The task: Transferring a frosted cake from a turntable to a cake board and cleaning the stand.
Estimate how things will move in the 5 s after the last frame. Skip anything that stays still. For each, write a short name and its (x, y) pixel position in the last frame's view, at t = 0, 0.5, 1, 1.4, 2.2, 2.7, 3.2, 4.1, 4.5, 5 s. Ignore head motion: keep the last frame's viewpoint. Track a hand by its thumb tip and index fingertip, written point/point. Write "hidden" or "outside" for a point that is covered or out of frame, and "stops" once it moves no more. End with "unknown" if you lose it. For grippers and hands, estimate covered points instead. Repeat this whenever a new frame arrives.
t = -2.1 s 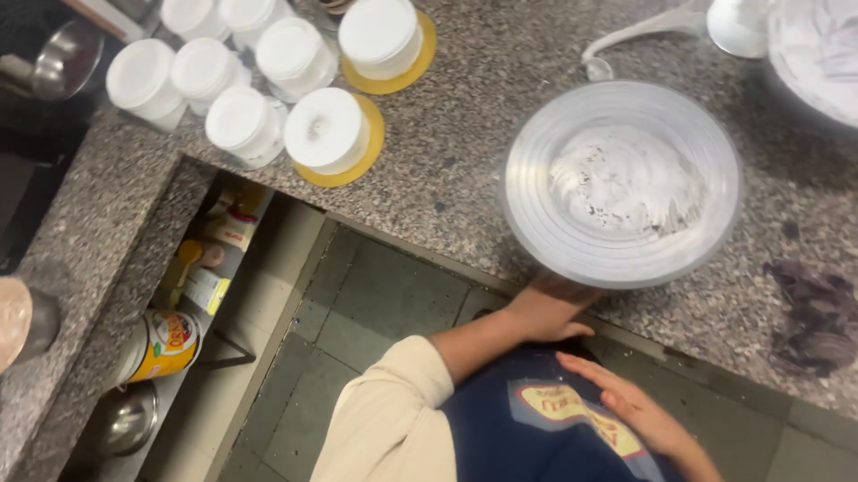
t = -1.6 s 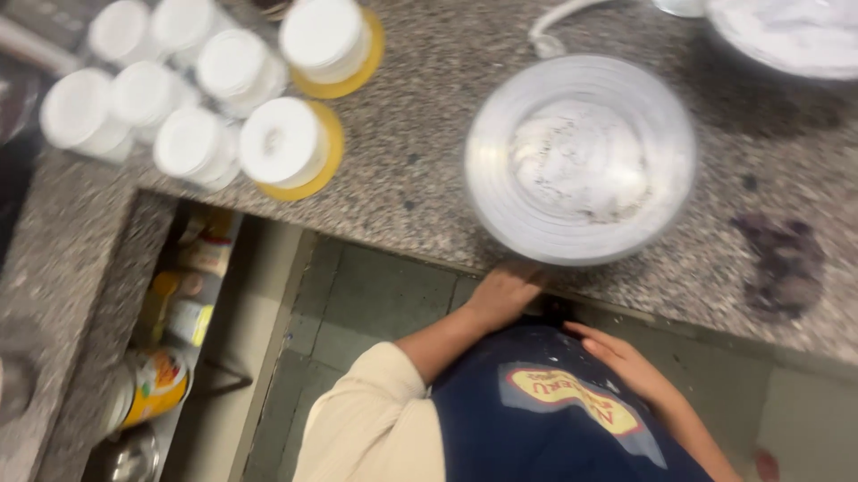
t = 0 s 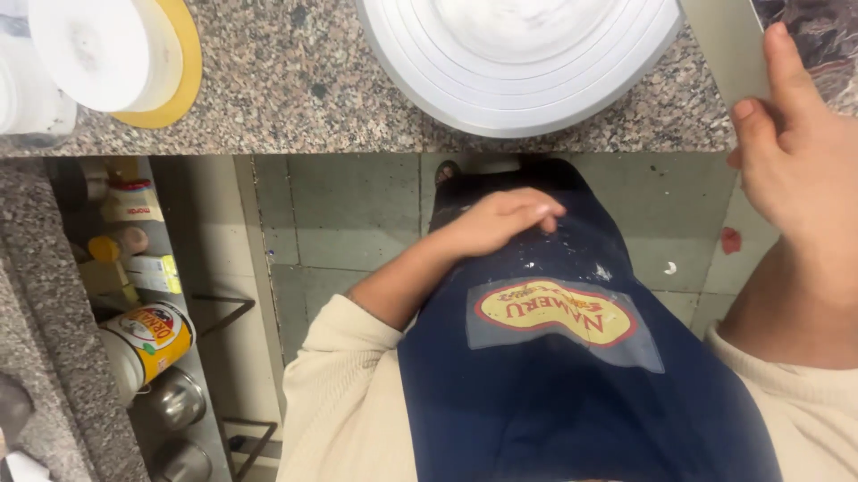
round metal cake turntable: (517, 33) (525, 9) outside outside outside outside outside outside outside outside
long metal icing spatula: (729, 54) (705, 36) (699, 34) (678, 24) (701, 14) (692, 12) outside (668, 20) (660, 12) (649, 22)
left hand: (524, 178)/(536, 193) (552, 169)/(547, 152) (536, 163)/(535, 152) (552, 174)/(548, 145) (414, 46)/(433, 32) (437, 73)/(454, 59) (447, 76)/(451, 60) (381, 57)/(414, 46) (352, 30)/(383, 33) (427, 54)/(433, 64)
right hand: (742, 104)/(780, 33) (722, 115)/(755, 39) (715, 120)/(752, 43) (702, 113)/(736, 36) (711, 124)/(752, 47) (706, 130)/(750, 52) (709, 120)/(757, 39) (691, 128)/(728, 49) (687, 128)/(722, 47) (676, 131)/(710, 53)

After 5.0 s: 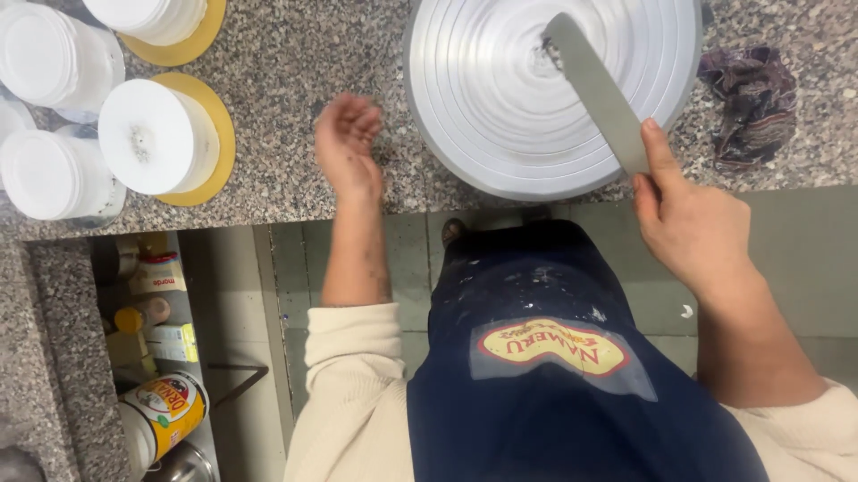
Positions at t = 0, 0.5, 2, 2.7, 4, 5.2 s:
round metal cake turntable: (552, 59) (555, 48) (511, 53) (515, 29) (516, 35) (553, 35)
long metal icing spatula: (599, 99) (568, 107) (838, 169) (678, 56) (698, 69) (632, 95)
left hand: (423, 130)/(429, 137) (520, 208)/(531, 197) (331, 101)/(366, 97) (473, 165)/(478, 152) (343, 86)/(361, 85) (434, 114)/(432, 112)
right hand: (636, 182)/(650, 120) (613, 194)/(621, 132) (777, 252)/(766, 239) (705, 141)/(733, 76) (720, 161)/(752, 99) (647, 180)/(678, 130)

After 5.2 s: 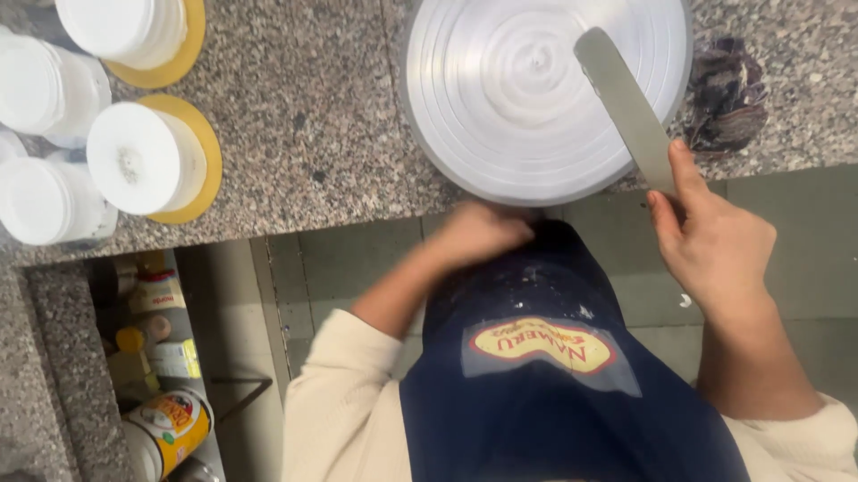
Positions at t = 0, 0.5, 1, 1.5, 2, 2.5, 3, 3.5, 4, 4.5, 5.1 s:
round metal cake turntable: (544, 64) (556, 68) (558, 79) (564, 82) (563, 92) (573, 71) (590, 12) stops
long metal icing spatula: (629, 114) (622, 111) (609, 117) (567, 135) (579, 159) (641, 117) (572, 132) (505, 140) outside (446, 116) (450, 92)
left hand: (436, 145)/(434, 141) (481, 194)/(482, 186) (455, 163)/(457, 164) (512, 216)/(517, 207) (483, 202)/(488, 201) (502, 172)/(507, 159) (507, 117)/(504, 136) (362, 156)/(349, 146) (367, 175)/(346, 158) (371, 177)/(351, 158) (369, 175)/(353, 155)
right hand: (652, 195)/(678, 146) (647, 196)/(672, 145) (635, 195)/(656, 140) (606, 210)/(617, 158) (619, 233)/(605, 183) (669, 208)/(663, 150) (614, 219)/(613, 164) (551, 200)/(543, 164) (514, 36)/outside (492, 149)/(485, 108) (495, 135)/(486, 90)

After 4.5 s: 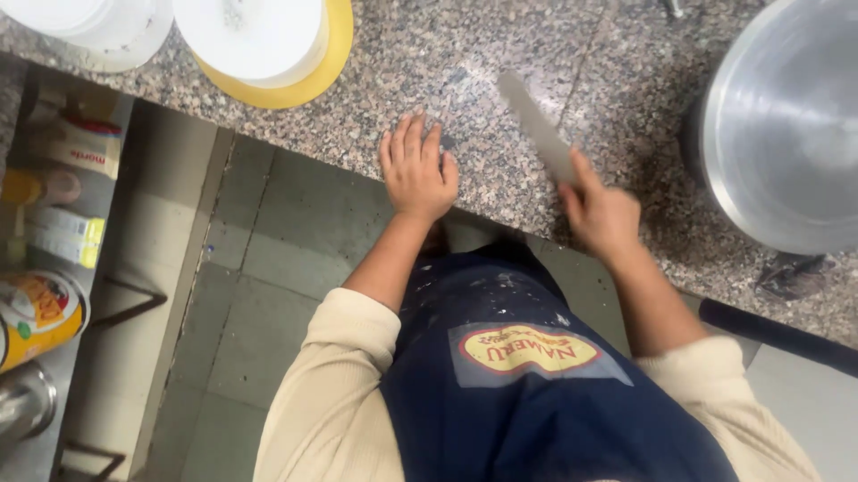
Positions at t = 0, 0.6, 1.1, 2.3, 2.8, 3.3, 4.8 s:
long metal icing spatula: (540, 130) (555, 109) (606, 162) (734, 180) (632, 167) (612, 177) (517, 207)
dark patterned cloth: (791, 276) (791, 276) (791, 276) (791, 276) (791, 276) outside (681, 140)
left hand: (446, 154)/(435, 124) (443, 150)/(437, 121) (438, 148)/(432, 120) (614, 321)/(614, 287) (607, 296)/(599, 306) (592, 303)/(586, 311) (520, 307)/(524, 314)
right hand: (568, 183)/(582, 143) (573, 170)/(590, 127) (608, 225)/(626, 196) (670, 283)/(657, 263) (743, 283)/(748, 285) outside (658, 158)/(669, 140)

